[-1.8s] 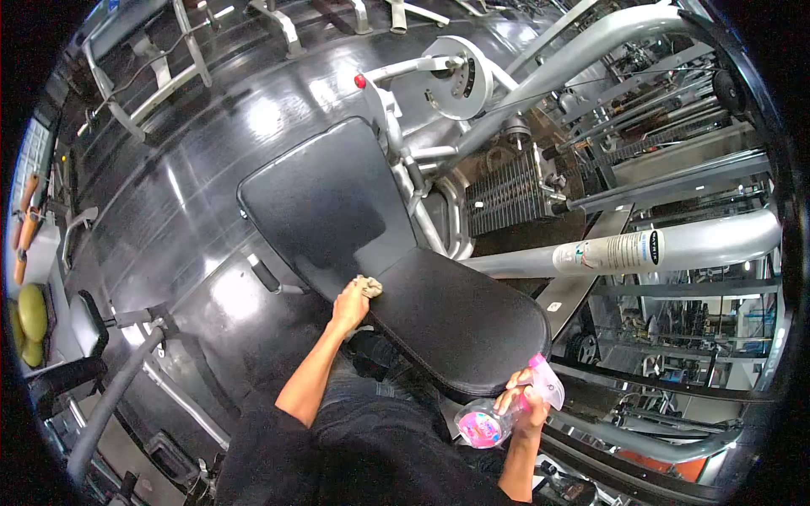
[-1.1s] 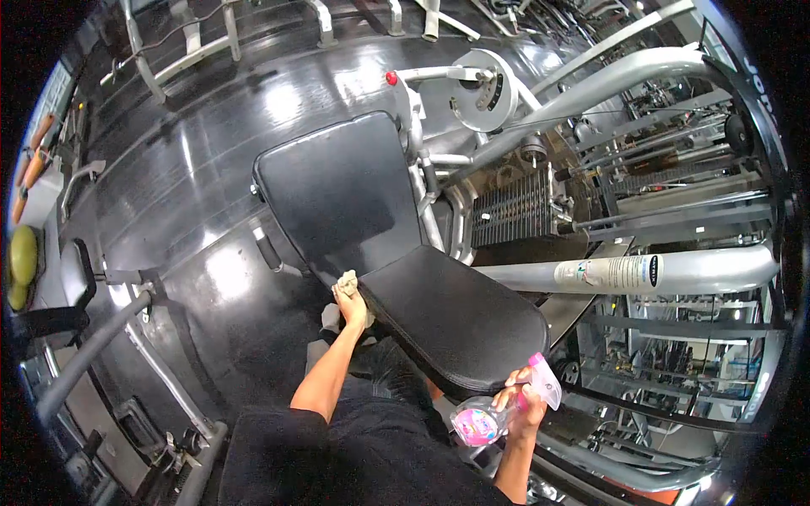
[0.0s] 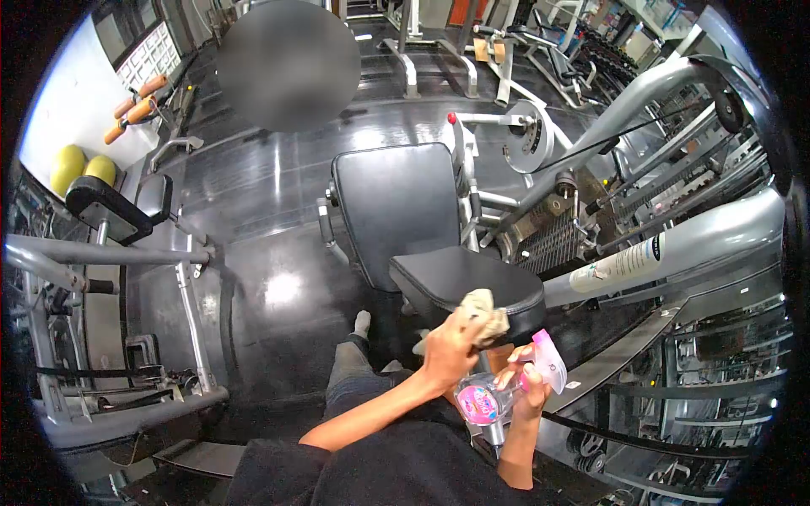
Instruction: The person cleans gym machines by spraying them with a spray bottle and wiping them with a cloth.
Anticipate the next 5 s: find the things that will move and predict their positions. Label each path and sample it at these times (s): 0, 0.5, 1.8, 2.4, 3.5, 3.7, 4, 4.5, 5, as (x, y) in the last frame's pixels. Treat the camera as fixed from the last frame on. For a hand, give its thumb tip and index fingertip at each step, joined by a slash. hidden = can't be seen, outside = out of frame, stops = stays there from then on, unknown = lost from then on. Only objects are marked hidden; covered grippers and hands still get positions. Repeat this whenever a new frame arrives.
clear spray bottle with pink trigger head: (505, 388) (513, 398) (473, 319) (473, 305) (486, 305) (486, 256) (478, 236) (485, 235) (485, 240)
beige cleaning cloth: (480, 318) (464, 303) (456, 252) (457, 254) (460, 251) (495, 268) (474, 253) (413, 255) (514, 268)
left hand: (475, 343)/(482, 315) (457, 326)/(464, 300) (454, 251)/(462, 246) (452, 254)/(460, 248) (460, 256)/(472, 251) (490, 275)/(510, 268) (477, 253)/(486, 253) (415, 253)/(415, 251) (509, 274)/(526, 269)
right hand: (527, 368)/(523, 351) (530, 377)/(525, 360) (484, 275)/(489, 282) (489, 268)/(496, 274) (501, 290)/(496, 296) (497, 248)/(493, 257) (483, 231)/(488, 236) (489, 230)/(492, 236) (500, 235)/(501, 246)

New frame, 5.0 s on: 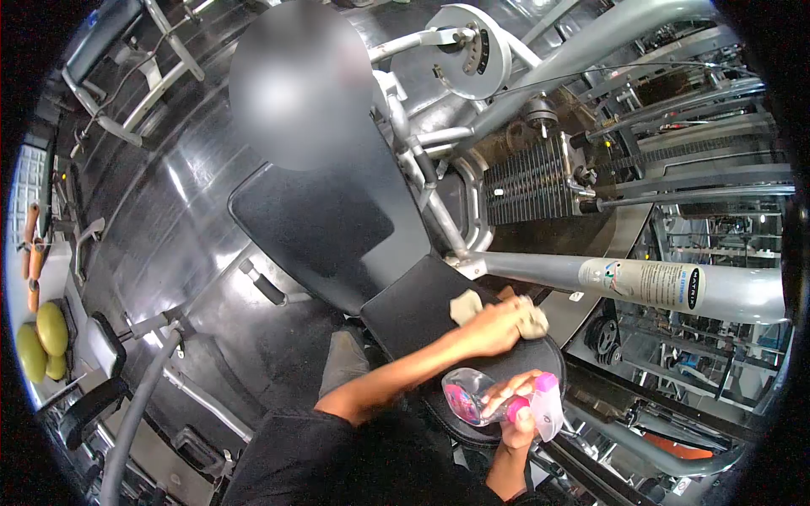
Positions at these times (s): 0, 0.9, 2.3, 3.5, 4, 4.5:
clear spray bottle with pink trigger head: (496, 401) (496, 401) (381, 459) (221, 418) (211, 327) (228, 278)
beige cleaning cloth: (519, 316) (402, 307) (365, 386) (333, 387) (323, 337) (346, 259)
left hand: (514, 327)/(533, 314) (406, 312)/(398, 303) (401, 426)/(378, 408) (247, 424)/(218, 397) (223, 318)/(214, 309) (234, 262)/(232, 266)
right hand: (519, 411)/(516, 388) (521, 402)/(520, 375) (353, 467)/(369, 441) (355, 396)/(354, 369) (341, 334)/(340, 313) (368, 249)/(366, 239)

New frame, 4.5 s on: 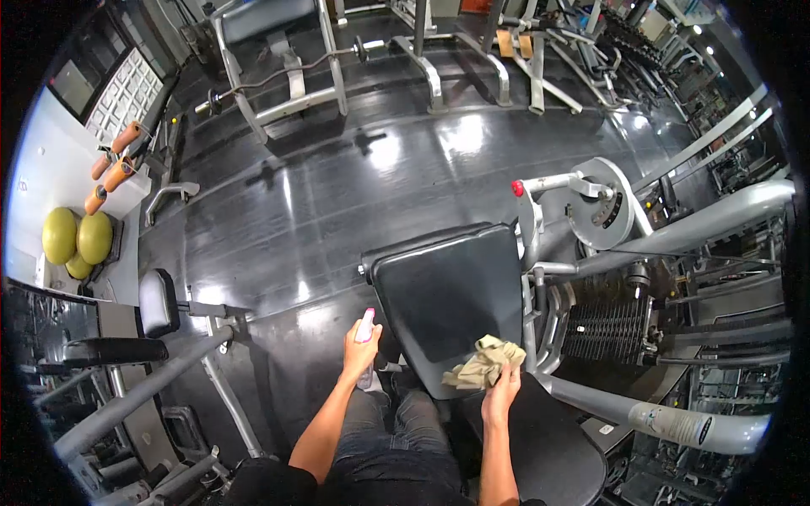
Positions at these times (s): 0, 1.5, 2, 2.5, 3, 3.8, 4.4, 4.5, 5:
clear spray bottle with pink trigger head: (364, 336) (371, 365) (385, 357) (395, 349) (400, 352) (398, 355) (409, 351) (412, 354) (416, 346)
beige cleaning cloth: (485, 363) (410, 268) (487, 242) (429, 242) (387, 262) (487, 221) (497, 227) stops
left hand: (378, 326)/(372, 328) (384, 354)/(381, 354) (400, 347)/(397, 346) (409, 340)/(407, 339) (414, 342)/(410, 341) (411, 347)/(409, 345) (422, 343)/(419, 342) (425, 346)/(422, 345) (429, 338)/(426, 338)
right hand: (508, 362)/(505, 353) (386, 282)/(377, 268) (488, 254)/(494, 240) (438, 248)/(433, 246) (372, 260)/(369, 257) (492, 224)/(490, 219) (504, 230)/(500, 217) (498, 248)/(503, 232) (494, 247)/(504, 234)

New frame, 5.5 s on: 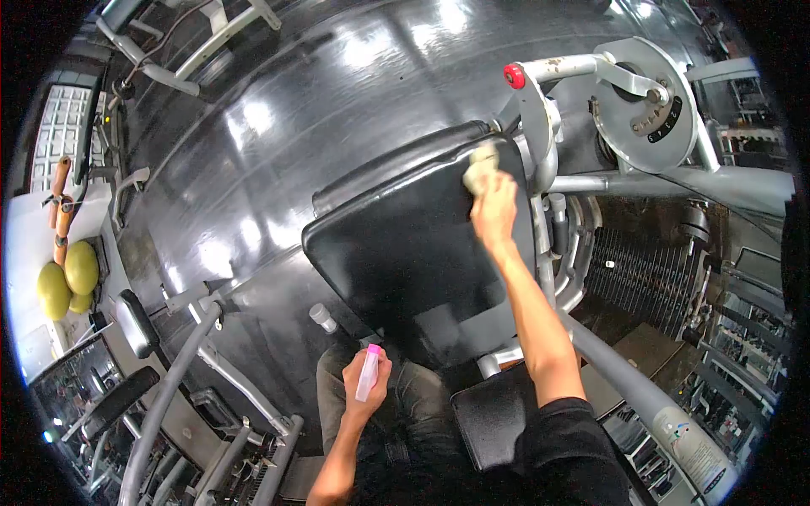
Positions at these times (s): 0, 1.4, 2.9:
clear spray bottle with pink trigger head: (368, 373) (342, 400) (341, 404)
beige cleaning cloth: (481, 168) (324, 276) (363, 250)
left hand: (386, 358)/(383, 357) (356, 388)/(356, 389) (356, 391)/(354, 390)
right hand: (481, 195)/(484, 174) (336, 288)/(326, 285) (366, 266)/(365, 256)

